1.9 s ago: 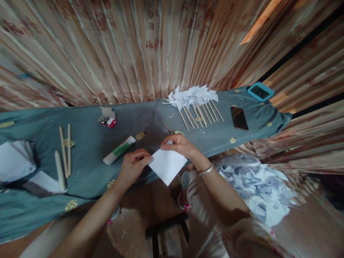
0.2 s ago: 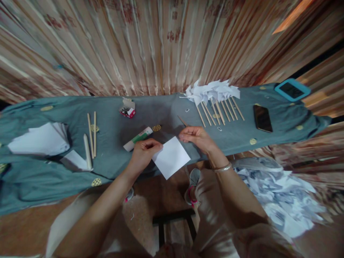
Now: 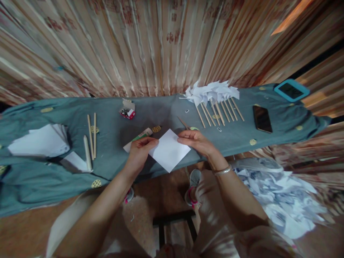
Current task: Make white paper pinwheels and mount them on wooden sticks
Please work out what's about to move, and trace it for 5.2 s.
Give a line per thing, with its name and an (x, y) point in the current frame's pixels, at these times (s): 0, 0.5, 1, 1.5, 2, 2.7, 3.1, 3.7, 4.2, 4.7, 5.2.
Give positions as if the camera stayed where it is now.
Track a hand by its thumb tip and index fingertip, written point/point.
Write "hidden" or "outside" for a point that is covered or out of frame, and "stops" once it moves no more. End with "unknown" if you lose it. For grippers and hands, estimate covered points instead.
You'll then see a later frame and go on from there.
white paper square: (170, 150) (168, 153) (160, 143) (165, 147) (168, 150) (168, 144) (168, 149) (165, 148) (164, 147) (164, 145) (164, 144)
left hand: (160, 141)/(158, 143) (165, 141)/(164, 144) (153, 131)/(152, 135) (161, 137)/(159, 136) (165, 142)/(163, 140) (163, 143)/(162, 140) (162, 160)/(164, 155) (158, 154)/(160, 154) (157, 152)/(159, 147) (169, 169)/(171, 152) (169, 169)/(169, 151)
right hand: (177, 139)/(178, 141) (176, 144)/(175, 145) (179, 139)/(179, 140) (176, 140)/(176, 144) (177, 135)/(180, 141) (178, 154)/(172, 149) (176, 158)/(174, 158) (172, 147)/(171, 149) (170, 145)/(170, 146) stops

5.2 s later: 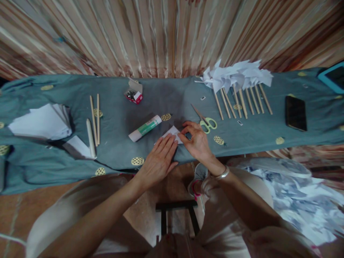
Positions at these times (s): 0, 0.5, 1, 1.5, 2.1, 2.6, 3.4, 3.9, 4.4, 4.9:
white paper square: (173, 135) (174, 134) (173, 134) (175, 134) (176, 138) (175, 138) (176, 137) (177, 143) (177, 141) (182, 139)
left hand: (178, 162)/(178, 142) (178, 162)/(179, 143) (177, 163)/(178, 143) (177, 163)/(177, 143) (170, 161)/(172, 144) (159, 162)/(160, 147) (166, 155)/(171, 140) (167, 146)/(173, 130) (170, 144)/(171, 126) (170, 146)/(176, 141)
right hand: (180, 133)/(180, 135) (180, 133)/(180, 134) (180, 133)/(181, 133) (177, 137)/(179, 132) (190, 142)/(190, 135) (194, 143)/(193, 139) (191, 140)/(189, 135) (182, 146)/(183, 145) (183, 141)/(180, 140) (192, 143)/(185, 139)

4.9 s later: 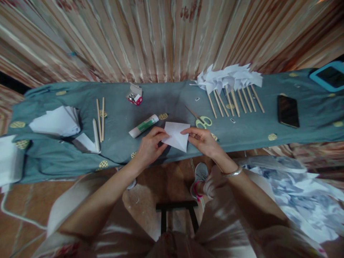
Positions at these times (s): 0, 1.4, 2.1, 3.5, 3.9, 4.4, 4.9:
left hand: (166, 142)/(171, 137) (172, 146)/(173, 147) (178, 158)/(185, 144) (181, 161)/(184, 144) (180, 161)/(183, 144) (180, 161)/(183, 144) (172, 161)/(176, 145)
right hand: (186, 139)/(180, 135) (188, 142)/(187, 146) (187, 137)/(188, 141) (184, 139)/(188, 138) (183, 141)/(187, 137) (183, 142)/(187, 137) (192, 142)/(191, 137)

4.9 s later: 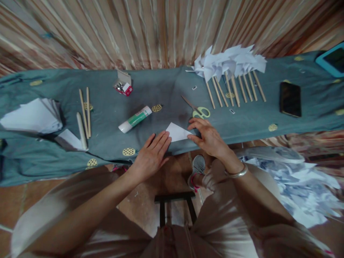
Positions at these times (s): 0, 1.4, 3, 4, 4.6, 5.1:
white paper square: (175, 133) (170, 135) (160, 116) (154, 101) (141, 83) (139, 82)
scissors with pale green handles: (195, 110) (195, 110) (195, 110) (194, 109) (180, 113) (173, 124)
left hand: (167, 156)/(171, 139) (155, 148)/(158, 145) unknown
right hand: (188, 135)/(188, 131) (180, 133)/(181, 131) (166, 116)/(167, 107) (197, 113)/(197, 108) (181, 120)/(179, 117) (177, 128)/(166, 126)

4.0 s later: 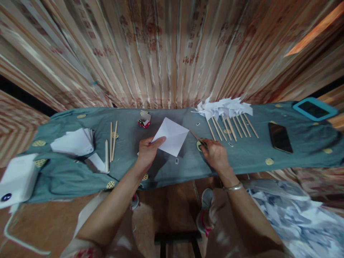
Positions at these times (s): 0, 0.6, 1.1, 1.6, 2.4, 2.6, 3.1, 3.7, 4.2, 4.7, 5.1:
white paper square: (171, 137) (163, 125) (162, 124) (165, 125) (166, 126) (166, 126) (166, 126) (168, 128) (168, 128) (169, 129) (170, 130)
scissors with pale green handles: (199, 141) (189, 145) (184, 154) (180, 154) stops
left hand: (168, 138)/(166, 138) (161, 127)/(159, 129) (159, 125)/(158, 128) (161, 127)/(160, 130) (162, 128)/(161, 131) (162, 128)/(161, 130) (162, 129)/(161, 131) (164, 129)/(163, 132) (165, 130)/(163, 133) (166, 130)/(164, 133) (167, 131)/(166, 134)
right hand: (202, 145)/(202, 141) (191, 151)/(188, 148) (189, 159)/(178, 155) (182, 164)/(176, 157) (181, 164)/(176, 157) stops

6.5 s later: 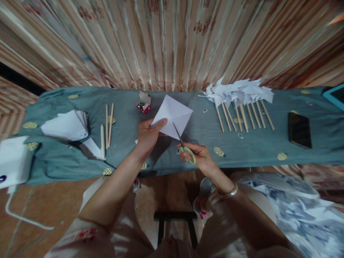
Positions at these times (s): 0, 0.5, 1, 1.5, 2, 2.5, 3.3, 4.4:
white paper square: (173, 117) (170, 115) (164, 111) (184, 135) (183, 138) (184, 126) (175, 120) (168, 115)
scissors with pale green handles: (182, 144) (181, 145) (187, 142) (210, 127) (205, 131) (202, 130) (196, 132) (183, 146)
left hand: (168, 119)/(167, 121) (167, 117)/(165, 120) (161, 113)/(159, 116) (182, 133)/(177, 133) (181, 134)/(177, 135) (184, 133)/(184, 127) (176, 127)/(172, 127) (168, 122)/(166, 121)
right hand: (182, 153)/(177, 147) (181, 155)/(177, 148) (189, 150)/(183, 145) (205, 134)/(203, 128) (197, 142)/(199, 134) (191, 139)/(196, 132) (187, 141)/(190, 135) (181, 159)/(179, 152)

